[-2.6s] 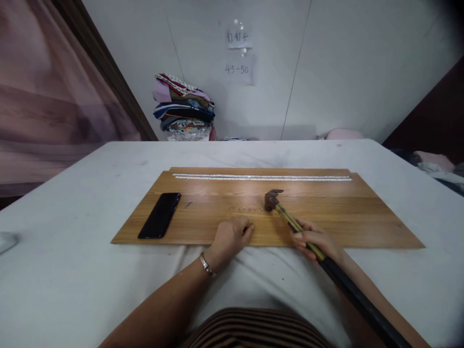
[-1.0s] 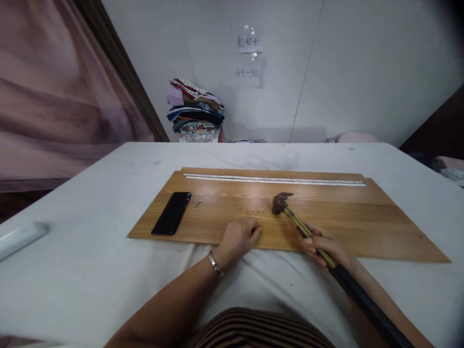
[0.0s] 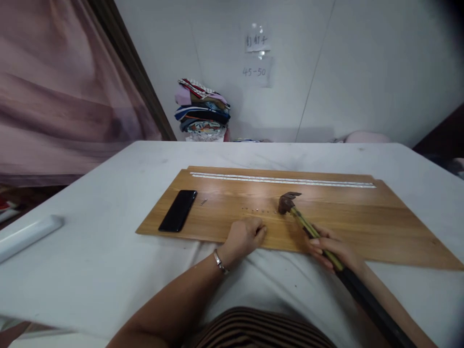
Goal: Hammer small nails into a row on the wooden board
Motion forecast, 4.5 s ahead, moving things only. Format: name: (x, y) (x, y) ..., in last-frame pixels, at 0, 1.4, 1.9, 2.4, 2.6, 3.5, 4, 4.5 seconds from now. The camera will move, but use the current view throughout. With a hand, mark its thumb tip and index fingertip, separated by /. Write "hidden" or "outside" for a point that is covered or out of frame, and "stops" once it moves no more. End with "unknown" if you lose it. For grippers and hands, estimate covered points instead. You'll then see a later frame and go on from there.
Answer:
right hand: (309, 240)/(311, 241) (310, 241)/(306, 236) (308, 240)/(305, 235) (308, 240)/(303, 233) (308, 240)/(307, 237) (308, 240)/(303, 233) (308, 240)/(306, 236) (308, 239)/(307, 236)

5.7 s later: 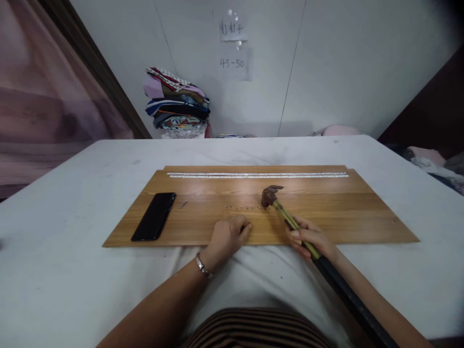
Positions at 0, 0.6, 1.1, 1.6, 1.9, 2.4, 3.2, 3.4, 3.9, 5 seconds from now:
right hand: (292, 233)/(292, 230) (292, 233)/(292, 230) (292, 233)/(292, 231) (291, 233)/(292, 231) (291, 233)/(292, 231) (291, 233)/(292, 230) (292, 232)/(293, 230) (290, 233)/(292, 231) (292, 232)/(294, 230) (295, 234)/(284, 223)

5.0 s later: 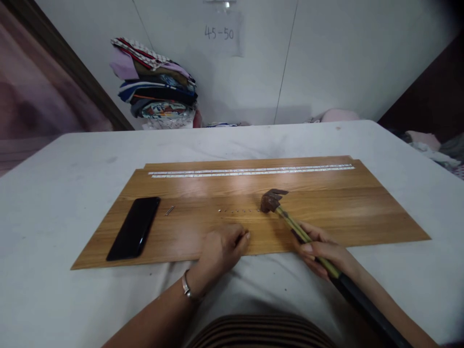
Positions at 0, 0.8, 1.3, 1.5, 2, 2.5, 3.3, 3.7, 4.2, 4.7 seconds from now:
claw hammer with yellow and black handle: (328, 267) (328, 265) (326, 263) (327, 264) (326, 259) (331, 254) (327, 263) (326, 266) stops
left hand: (246, 235)/(240, 245) (247, 236)/(240, 245) (247, 235)/(241, 245) (247, 236)/(240, 245) (247, 235)/(241, 245) (247, 232)/(242, 238) (230, 232)/(229, 234) stops
right hand: (302, 247)/(287, 231) (303, 244)/(295, 234) (300, 243)/(289, 229) (302, 244)/(293, 233) (302, 238)/(301, 234) (312, 235)/(300, 223) (303, 250)/(292, 230) (303, 252)/(291, 233) (299, 251)/(287, 233) (297, 250)/(284, 231)

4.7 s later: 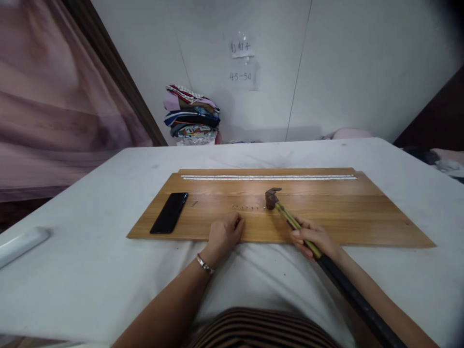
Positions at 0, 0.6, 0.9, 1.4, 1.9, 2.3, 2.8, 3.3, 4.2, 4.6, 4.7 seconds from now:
right hand: (292, 233)/(283, 220) (294, 231)/(292, 226) (292, 231)/(293, 228) (294, 232)/(294, 228) (295, 230)/(294, 227) (292, 232)/(289, 226) (292, 232)/(291, 228) (291, 233)/(294, 235) stops

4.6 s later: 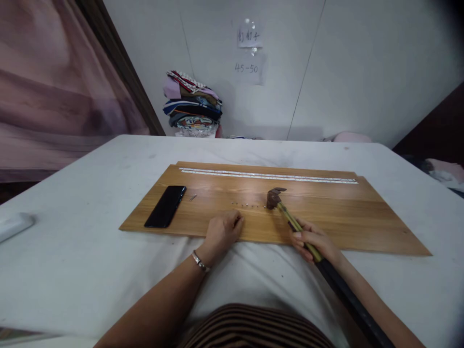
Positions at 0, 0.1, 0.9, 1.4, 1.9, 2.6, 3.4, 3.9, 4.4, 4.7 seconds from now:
left hand: (242, 219)/(240, 224) (241, 219)/(239, 224) (242, 220)/(239, 225) (241, 219)/(238, 225) (241, 220)/(238, 225) (241, 219)/(239, 225) (220, 207)/(222, 208) (193, 198)/(194, 200) stops
right hand: (294, 234)/(295, 234) (294, 234)/(295, 233) (294, 234)/(297, 236) (294, 234)/(295, 233) (294, 233)/(295, 232) (294, 233)/(295, 233) (294, 233)/(296, 238) (296, 231)/(296, 234) (300, 230)/(294, 223) (300, 230)/(291, 221)

